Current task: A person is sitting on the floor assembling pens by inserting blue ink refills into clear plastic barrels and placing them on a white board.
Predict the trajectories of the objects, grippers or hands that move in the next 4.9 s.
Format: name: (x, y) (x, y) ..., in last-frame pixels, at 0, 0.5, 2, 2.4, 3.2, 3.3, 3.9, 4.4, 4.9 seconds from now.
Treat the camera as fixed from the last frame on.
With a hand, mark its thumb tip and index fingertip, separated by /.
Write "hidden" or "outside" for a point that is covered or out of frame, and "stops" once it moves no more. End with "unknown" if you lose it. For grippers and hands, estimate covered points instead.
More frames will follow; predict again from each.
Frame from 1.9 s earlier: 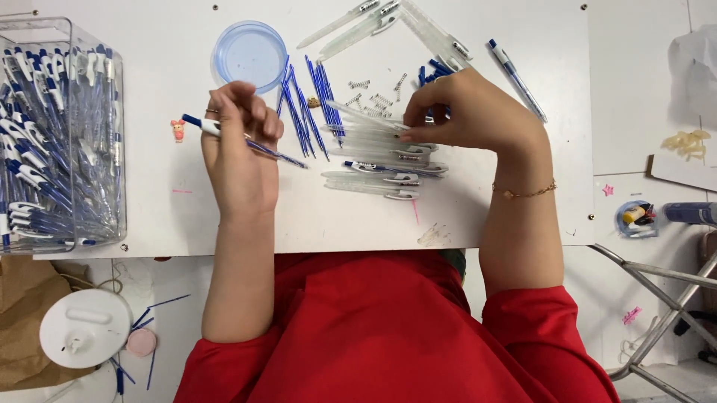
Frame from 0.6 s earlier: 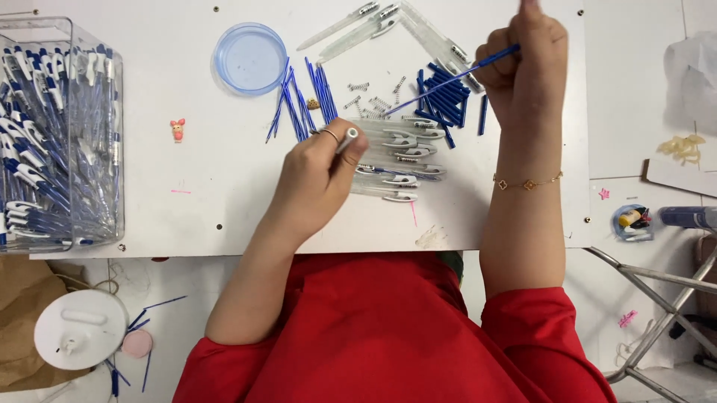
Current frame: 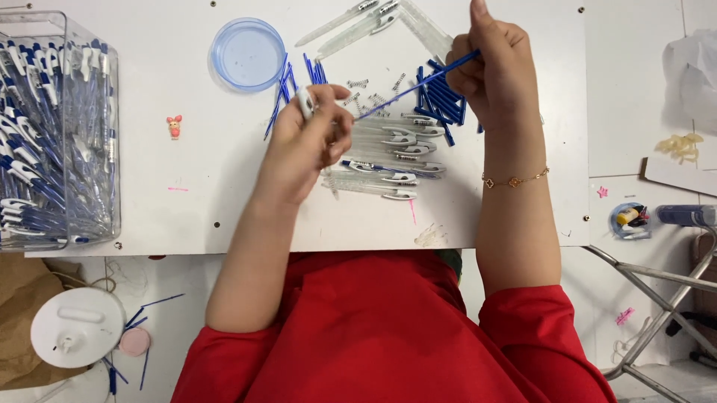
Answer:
clear pen barrel with white clip: (310, 118) (350, 126) (380, 127) (377, 132) hidden hidden hidden hidden hidden
thin blue ink refill: (401, 94) (413, 48) (440, 65) (435, 74) (398, 108) (376, 115) (266, 147) (261, 141) (261, 141)
dark blue pen plunger: (462, 60) (475, 38) (497, 38) (491, 46) (458, 63) (472, 49) hidden hidden hidden
left hand: (327, 91)/(351, 98) (363, 99)/(376, 114) (401, 143)/(389, 136) (371, 142)/(376, 147) (349, 141)/(351, 135) (311, 134)/(316, 126) (294, 146)/(293, 132) (182, 132)/(181, 136) (35, 158)/(20, 158)
right hand: (480, 8)/(492, 66) (494, 2)/(476, 33) outside/(496, 23) (507, 0)/(487, 34) (466, 14)/(463, 58) (484, 3)/(482, 53) (437, 49)/(447, 73) (461, 50)/(480, 84) (459, 52)/(472, 76)

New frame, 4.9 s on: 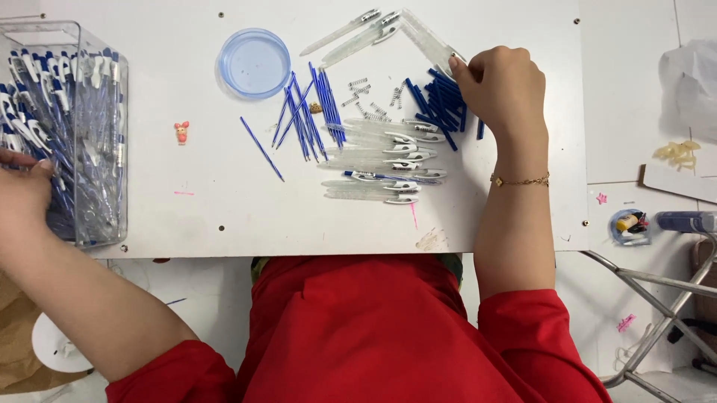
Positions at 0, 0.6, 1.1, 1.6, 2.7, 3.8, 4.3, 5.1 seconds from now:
clear pen barrel with white clip: hidden hidden hidden (364, 156) (336, 164) (281, 150) (294, 174) (269, 128)
thin blue ink refill: hidden hidden hidden hidden (420, 94) (421, 77) (401, 134) hidden
dark blue pen plunger: hidden hidden hidden (385, 134) (472, 63) (471, 53) (440, 97) hidden
left hand: (41, 159)/(27, 159) (53, 158)/(35, 182) (144, 132)/(125, 142) (378, 158)/(369, 159) (341, 127)/(358, 140) (295, 111)/(328, 101) (314, 164)/(337, 155) (282, 119)/(280, 136)
right hand: (458, 61)/(471, 85) (455, 65)/(470, 90) (431, 56)/(441, 83) (380, 102)/(421, 140) (481, 29)/(494, 72) (480, 23)/(486, 63) (440, 69)/(456, 100) (454, 77)/(467, 102)

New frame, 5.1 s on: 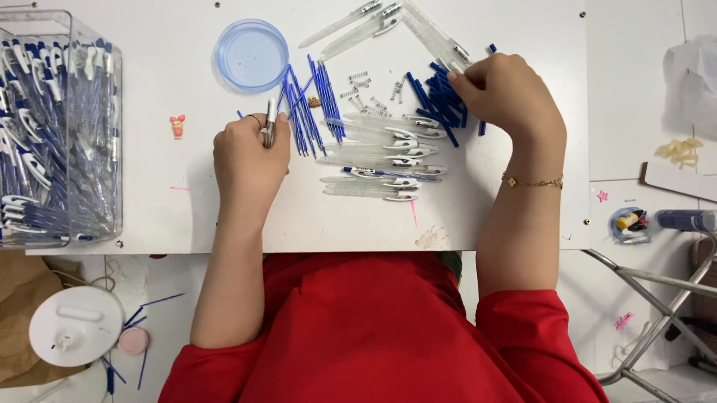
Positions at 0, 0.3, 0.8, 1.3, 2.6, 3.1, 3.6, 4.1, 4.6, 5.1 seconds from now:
clear pen barrel with white clip: (269, 128) (267, 121) (373, 154) hidden hidden hidden hidden hidden hidden hidden
clear pen barrel with white clip: hidden hidden hidden hidden (278, 141) (313, 146) (322, 150) (324, 146) (336, 144) (338, 142)
thin blue ink refill: hidden hidden hidden hidden (266, 146) (307, 148) (344, 115) (379, 84) (390, 74) (413, 64)
dark blue pen plunger: hidden hidden hidden hidden hidden (366, 128) (497, 39) (431, 85) hidden hidden
left hand: (282, 119)/(280, 136) (278, 121)/(271, 122) (391, 168)/(397, 150) (47, 130)/(15, 127) (199, 149)/(197, 139) (242, 151)/(254, 144) (299, 175)/(306, 175) (301, 169)/(304, 177) (310, 162)/(321, 185) (314, 165)/(322, 183)
right hand: (459, 76)/(472, 101) (474, 51)/(498, 81) (471, 54)/(490, 79) (471, 51)/(489, 79) (420, 66)/(404, 112) (362, 104)/(372, 141) (505, 21)/(510, 54) (412, 77)/(429, 83) (392, 89)/(374, 93) (396, 74)/(389, 82)

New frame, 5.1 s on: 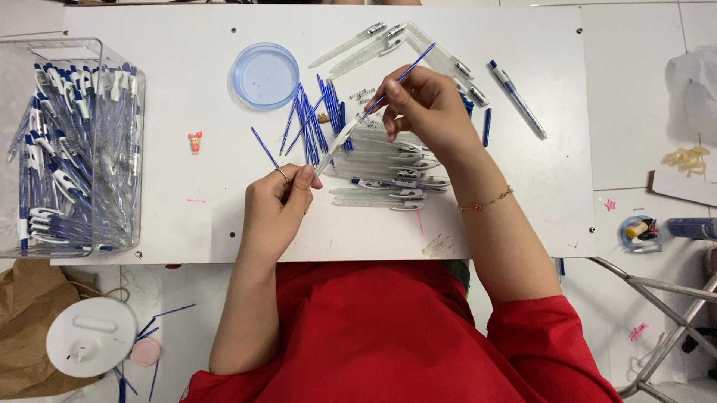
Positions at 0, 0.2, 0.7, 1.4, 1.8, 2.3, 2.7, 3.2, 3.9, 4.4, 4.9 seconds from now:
clear pen barrel with white clip: (334, 150) (331, 154) (318, 147) (284, 137) (290, 143) (295, 143) (297, 141) (361, 166) hidden hidden hidden
thin blue ink refill: (402, 76) (409, 73) (425, 65) (336, 117) hidden hidden hidden hidden hidden hidden hidden
left hand: (311, 171)/(319, 189) (311, 171)/(319, 189) (297, 167)/(306, 185) (266, 158)/(281, 178) (274, 159)/(284, 179) (279, 161)/(288, 179) (285, 163)/(289, 177) (363, 169)/(357, 167) (79, 188)/(58, 208) (9, 192)/(28, 191) (316, 173)/(318, 161)
right hand: (387, 85)/(381, 93) (396, 78)/(391, 86) (405, 74)/(409, 81) (339, 119)/(345, 130) (366, 119)/(346, 118) (352, 113)/(335, 114) (462, 89)/(453, 82) (391, 81)/(402, 90) (402, 77)/(411, 92) (409, 83)/(418, 94) (382, 92)/(411, 129)

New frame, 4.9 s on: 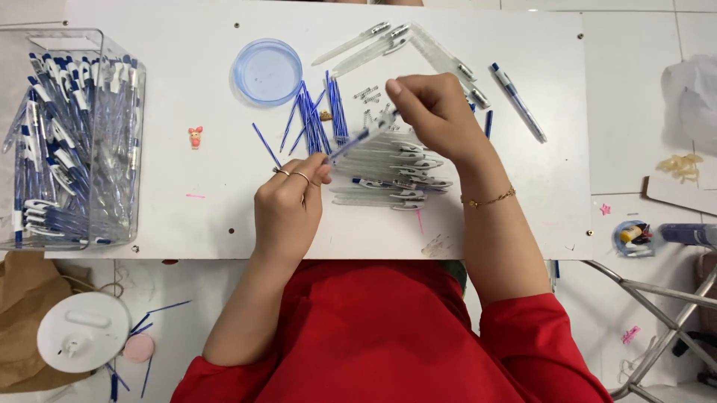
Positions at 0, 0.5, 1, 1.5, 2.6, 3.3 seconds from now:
clear pen barrel with white clip: (356, 139) (335, 148) (338, 147) (347, 103) (343, 98) (240, 128)
thin blue ink refill: (350, 143) (331, 152) (332, 150) (357, 100) (415, 69) (334, 100)
dark blue pen plunger: (397, 111) (488, 58) hidden hidden hidden hidden
left hand: (320, 168)/(323, 156) (313, 173)/(316, 156) (309, 164)/(308, 151) (309, 116)/(314, 102) (304, 118)/(306, 102) (217, 158)/(212, 148)
right hand: (388, 88)/(416, 126) (497, 33)/(511, 74) (434, 89)/(448, 94) (402, 94)/(393, 108) (418, 53)/(413, 64) (318, 100)/(331, 93)

